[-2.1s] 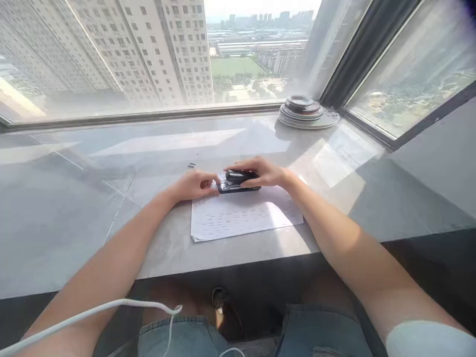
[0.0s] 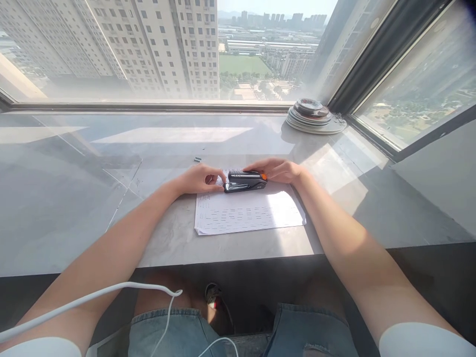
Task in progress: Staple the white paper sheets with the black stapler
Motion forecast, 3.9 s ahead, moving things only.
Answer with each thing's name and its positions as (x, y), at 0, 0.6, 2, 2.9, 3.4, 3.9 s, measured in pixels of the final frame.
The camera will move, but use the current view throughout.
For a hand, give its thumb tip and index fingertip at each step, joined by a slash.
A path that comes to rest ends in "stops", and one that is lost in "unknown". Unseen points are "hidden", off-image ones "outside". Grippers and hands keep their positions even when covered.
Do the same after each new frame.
left hand: (224, 191)/(224, 186) (223, 191)/(225, 186) (223, 196)/(231, 176) (224, 198)/(231, 177) (223, 199)/(231, 176) (224, 196)/(225, 182)
right hand: (268, 178)/(245, 172) (268, 177)/(245, 172) (271, 179)/(243, 175) (271, 180)/(242, 174) (270, 178)/(242, 173) (256, 193)/(237, 180)

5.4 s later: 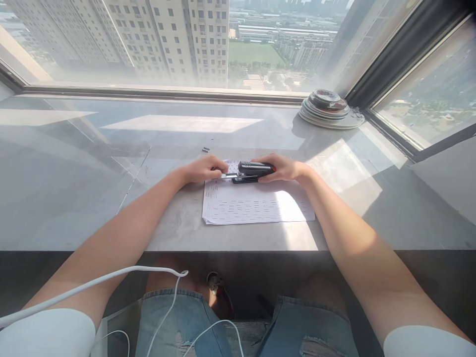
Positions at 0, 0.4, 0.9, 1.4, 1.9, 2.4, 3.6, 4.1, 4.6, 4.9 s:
black stapler: (253, 173) (253, 173) (253, 173) (253, 173) (254, 172) (256, 158) (244, 150) (266, 144) (249, 174) (246, 181)
small strip of staples: hidden hidden hidden hidden hidden hidden hidden (215, 143) (217, 146) (226, 157)
left hand: (220, 176)/(215, 179) (226, 177)/(218, 181) (223, 178)/(217, 180) (219, 177)/(216, 179) (220, 177)/(217, 180) (221, 154)/(226, 157) (227, 152)/(223, 156) (221, 147)/(217, 151) (224, 148)/(220, 157) (232, 159)/(233, 174)
right hand: (261, 182)/(247, 173) (260, 181)/(246, 172) (260, 183)/(248, 174) (261, 182)/(246, 172) (260, 182)/(247, 172) (261, 168)/(252, 159) (255, 162)/(240, 148) (266, 151)/(259, 139) (255, 181)/(246, 173) (253, 188)/(242, 180)

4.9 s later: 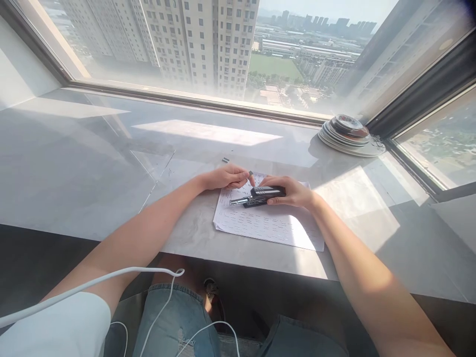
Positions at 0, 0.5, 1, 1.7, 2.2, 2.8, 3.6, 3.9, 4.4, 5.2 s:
black stapler: (263, 195) (263, 195) (263, 195) (263, 195) (263, 195) (263, 195) (264, 195) (263, 195) (270, 175) (268, 179)
small strip of staples: (225, 160) (225, 160) (225, 160) (225, 160) (224, 159) (222, 159) (231, 149) (237, 152) (237, 154) (246, 167)
small strip of staples: (250, 173) (251, 174) (253, 175) (253, 175) hidden hidden (317, 174) stops
left hand: (253, 174)/(251, 187) (257, 179)/(237, 190) (255, 177)/(236, 188) (254, 175)/(242, 188) (250, 168)/(246, 178) (219, 164)/(227, 157) (230, 152)/(233, 150) (239, 155)/(241, 152) (240, 153)/(243, 152) (250, 167)/(251, 168)
right hand: (270, 204)/(258, 194) (276, 190)/(255, 182) (272, 188)/(255, 179) (270, 191)/(254, 179) (308, 161)/(305, 159) (310, 172)/(305, 168) (278, 207)/(263, 188) (268, 203)/(262, 195) (271, 183)/(275, 180) (268, 186)/(275, 183)

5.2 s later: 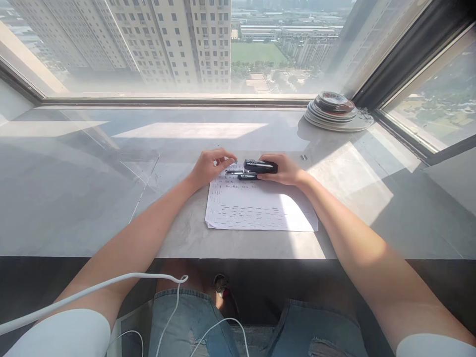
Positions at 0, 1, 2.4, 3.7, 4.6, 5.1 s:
small strip of staples: (232, 161) (234, 170) (233, 172) hidden hidden hidden
left hand: (235, 160)/(237, 161) (239, 169)/(239, 170) (233, 170)/(238, 174) (220, 170)/(230, 173) (222, 173)/(233, 171) (223, 173)/(234, 171)

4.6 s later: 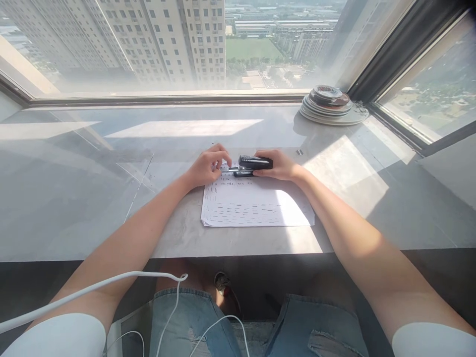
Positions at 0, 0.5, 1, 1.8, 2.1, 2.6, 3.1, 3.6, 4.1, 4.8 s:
black stapler: (252, 166) (252, 165) (253, 165) (249, 170) (246, 171) (247, 174) (270, 151) (331, 175) (326, 191) (320, 190)
left hand: (218, 171)/(229, 168) (219, 171)/(229, 168) (230, 170)/(229, 165) (234, 173)/(229, 164) (232, 173)/(228, 164) (233, 176)/(231, 167) (228, 163)/(227, 165) (229, 161)/(217, 168) (229, 162)/(215, 167) (229, 168)/(220, 173)
right hand: (253, 173)/(260, 168) (253, 173)/(259, 168) (253, 173)/(260, 168) (249, 177)/(250, 171) (246, 178)/(248, 172) (247, 181)/(249, 174) (273, 155)/(271, 141) (325, 180)/(325, 168) (319, 195)/(319, 184) (304, 165)/(298, 172)

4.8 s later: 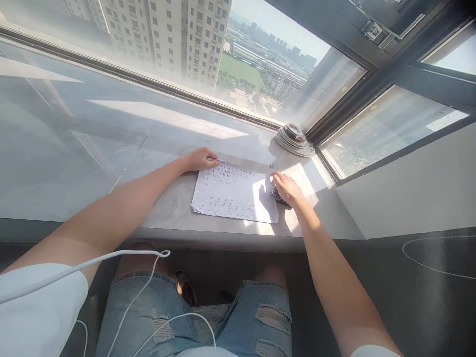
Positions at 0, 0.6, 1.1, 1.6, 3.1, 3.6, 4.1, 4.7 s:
black stapler: (281, 195) (283, 194) (289, 195) (244, 177) (268, 196) stops
white paper sheets with writing: (234, 192) (235, 190) (233, 191) (257, 204) stops
left hand: (219, 164)/(210, 167) (218, 164)/(210, 167) (218, 165)/(216, 166) (219, 163)/(221, 159) (172, 200)/(176, 183) (166, 194)/(170, 178) (165, 191)/(170, 178) (164, 191)/(169, 179)
right hand: (274, 175)/(269, 180) (290, 170)/(278, 175) (288, 200)/(291, 195) (245, 184)/(251, 186) unknown

